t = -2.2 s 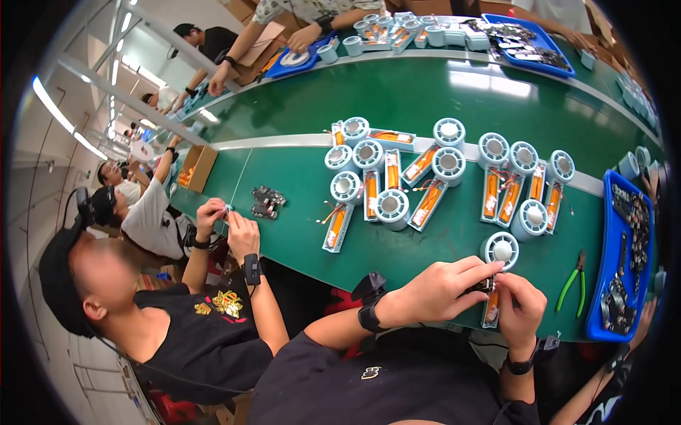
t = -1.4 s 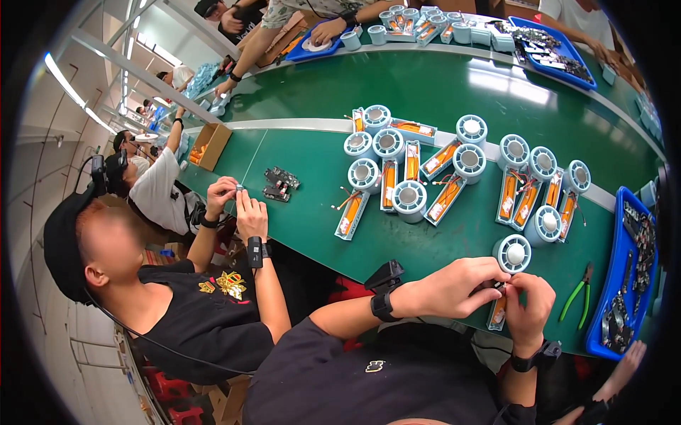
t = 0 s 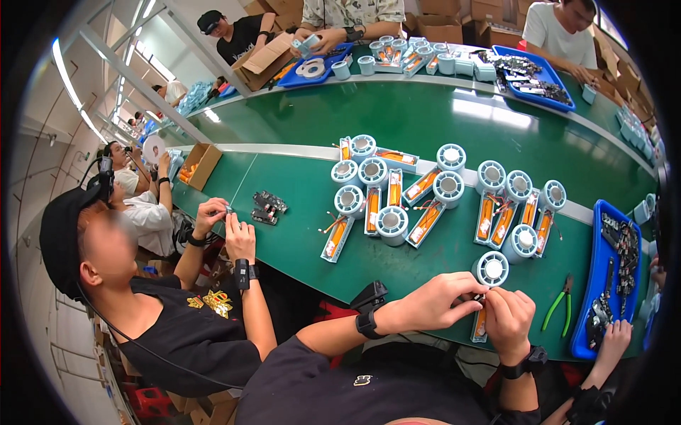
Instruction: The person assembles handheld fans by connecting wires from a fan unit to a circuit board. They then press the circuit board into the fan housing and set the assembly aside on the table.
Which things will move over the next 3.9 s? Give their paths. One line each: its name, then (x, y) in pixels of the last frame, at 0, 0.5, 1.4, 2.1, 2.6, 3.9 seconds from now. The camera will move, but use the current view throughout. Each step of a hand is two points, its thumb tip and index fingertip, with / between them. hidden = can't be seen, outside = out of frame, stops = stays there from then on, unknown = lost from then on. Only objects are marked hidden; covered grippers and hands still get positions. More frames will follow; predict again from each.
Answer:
light blue handheld fan: (487, 289) (487, 289) (495, 286) (499, 295) (501, 291) (490, 286)
black circuit board: (476, 297) (480, 298) (508, 307) (519, 293) (515, 298) (509, 308)
left hand: (475, 308)/(486, 291) (479, 307)/(490, 293) (499, 306)/(505, 297) (509, 295)/(506, 291) (494, 300)/(499, 292) (478, 297)/(489, 290)
right hand: (487, 298)/(489, 295) (491, 297)/(496, 297) (496, 316)/(505, 309) (517, 299)/(519, 290) (511, 310)/(512, 298) (502, 315)/(514, 301)

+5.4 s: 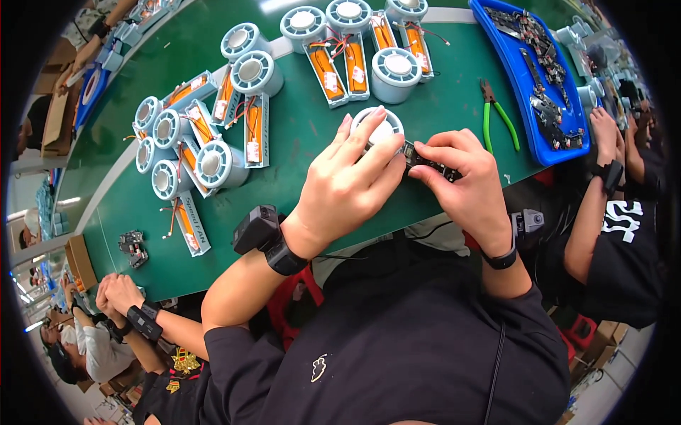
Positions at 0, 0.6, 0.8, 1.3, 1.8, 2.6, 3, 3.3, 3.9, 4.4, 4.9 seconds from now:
light blue handheld fan: (392, 143) (350, 146) (352, 156) outside outside stops
black circuit board: (428, 163) (398, 165) (406, 167) outside outside outside outside outside hidden hidden hidden
light blue handheld fan: (315, 48) (315, 48) (315, 48) (315, 48) (315, 65) (353, 170) (365, 173) (363, 167) stops
black circuit board: hidden hidden hidden hidden hidden (525, 36) (493, 21) (509, 20) (357, 222) (327, 201) (334, 197)
left hand: (388, 169)/(393, 156) (393, 168)/(387, 164) (396, 164)/(388, 163) outside/(222, 1) (339, 42)/(306, 40) (363, 154)/(346, 116) (374, 160)/(351, 127) (333, 173)/(321, 161) (367, 245)/(368, 214) (333, 206)/(334, 179) (333, 208)/(339, 172)
right hand: (416, 175)/(418, 149) (436, 173)/(427, 151) (440, 166)/(429, 150) (447, 156)/(432, 151) (440, 158)/(431, 160) (521, 43)/(517, 28) (501, 29)/(494, 22) (519, 23)/(512, 12) (382, 249)/(371, 257) (383, 213)/(372, 206) (360, 202)/(362, 186)

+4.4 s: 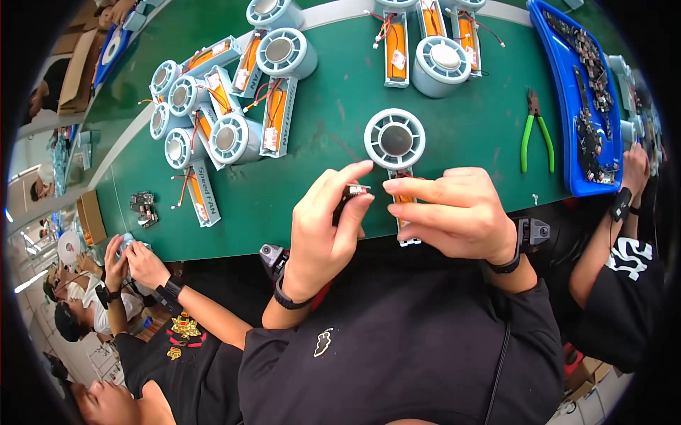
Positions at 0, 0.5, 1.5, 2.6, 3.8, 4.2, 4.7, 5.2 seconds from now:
black circuit board: (354, 191) (363, 189) (378, 198) hidden (381, 188) (388, 190) (393, 195) (388, 190)
left hand: (361, 197)/(365, 168) (360, 201)/(373, 164) (370, 208)/(378, 185) (411, 209)/(415, 200) (386, 196)/(383, 170) (393, 199)/(390, 177) (400, 205)/(400, 183) (398, 199)/(392, 171)
right hand: (412, 215)/(403, 208) (390, 199)/(396, 184) (394, 201)/(389, 189) (409, 197)/(425, 190) (407, 172)/(400, 164) (406, 178)/(393, 171) (409, 186)/(402, 179) (409, 182)/(399, 175)

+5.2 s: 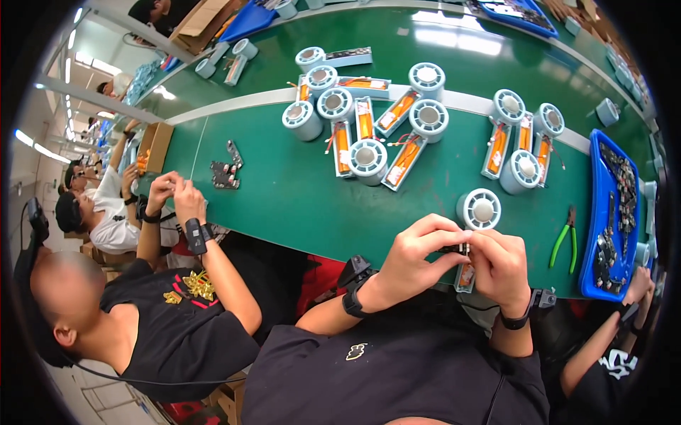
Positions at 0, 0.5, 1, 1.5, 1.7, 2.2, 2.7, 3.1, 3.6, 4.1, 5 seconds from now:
black circuit board: (458, 249) (457, 250) (463, 253) (475, 249) hidden hidden hidden (449, 242) (444, 245) (465, 246) (465, 251)
left hand: (460, 258)/(468, 234) (458, 260)/(467, 238) (460, 259)/(471, 241) (476, 259)/(477, 243) (473, 253)/(475, 238) (469, 252)/(472, 237) (464, 253)/(467, 241) (450, 257)/(457, 233) (447, 257)/(453, 232) (465, 254)/(470, 238) (461, 255)/(471, 240)
right hand: (472, 248)/(469, 240) (471, 248)/(468, 242) (473, 250)/(469, 243) (487, 245)/(479, 238) (482, 238)/(478, 232) (475, 242)/(472, 239) (473, 246)/(470, 240) (466, 244)/(459, 236) (464, 249)/(459, 241) (475, 242)/(471, 233) (474, 246)/(471, 241)

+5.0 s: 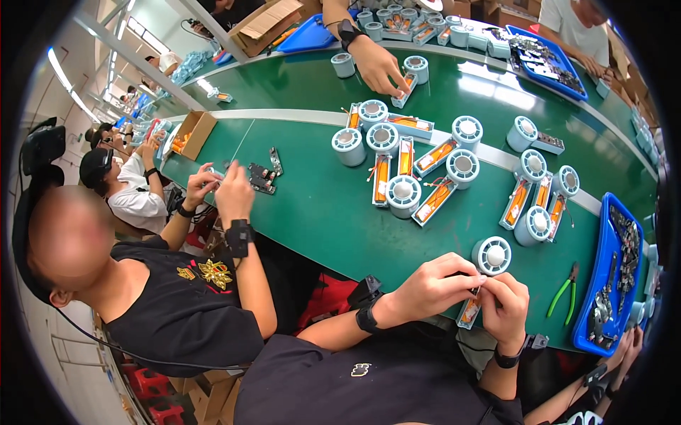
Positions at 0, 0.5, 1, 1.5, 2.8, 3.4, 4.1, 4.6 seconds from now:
black circuit board: (475, 289) (466, 290) (464, 291) (453, 288) (458, 266) (459, 289) (460, 270) (460, 256)
left hand: (470, 294)/(482, 279) (460, 299)/(476, 285) (459, 294)/(473, 280) (449, 295)/(462, 283) (451, 272)/(465, 260) (451, 291)/(470, 278) (459, 297)/(476, 285) (472, 297)/(481, 281)
right hand: (483, 287)/(481, 281) (476, 289)/(476, 282) (473, 292)/(472, 287) (465, 296)/(466, 284) (492, 294)/(497, 294) (472, 285)/(479, 277) (478, 298)/(477, 284) (484, 290)/(482, 280)

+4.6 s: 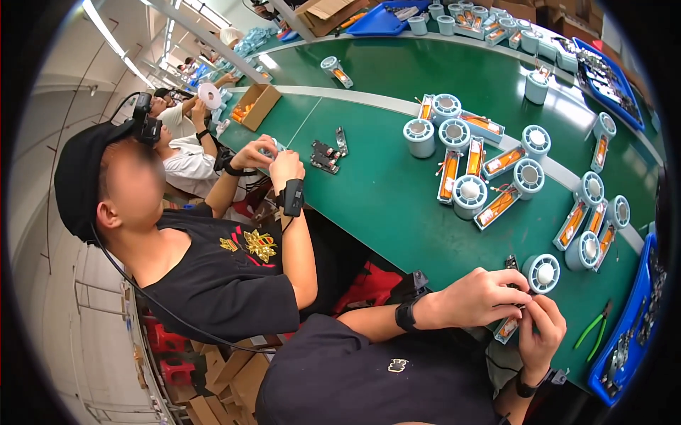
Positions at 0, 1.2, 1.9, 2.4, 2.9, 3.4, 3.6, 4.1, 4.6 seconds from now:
black circuit board: (513, 271) (527, 269) (511, 268) (511, 284) (507, 287) (507, 286) (503, 289) (519, 316) (544, 318)
light blue handheld fan: (336, 71) (336, 71) (336, 71) (336, 71) (380, 73) (395, 114) (402, 128) (436, 136) (436, 136)
left hand: (516, 315)/(528, 301) (518, 310)/(530, 303) (508, 305)/(517, 299) (429, 87)/(419, 93) (415, 91)/(404, 88) (386, 142)/(377, 114) (397, 171)/(387, 135) (505, 323)/(520, 307) (516, 336)/(545, 303)
right hand: (527, 310)/(528, 300) (526, 316)/(529, 299) (515, 318)/(515, 305) (516, 314)/(520, 307) (516, 318)/(520, 312) (516, 318)/(519, 309) (512, 320)/(515, 310) (528, 322)/(532, 315) (526, 327)/(541, 319)

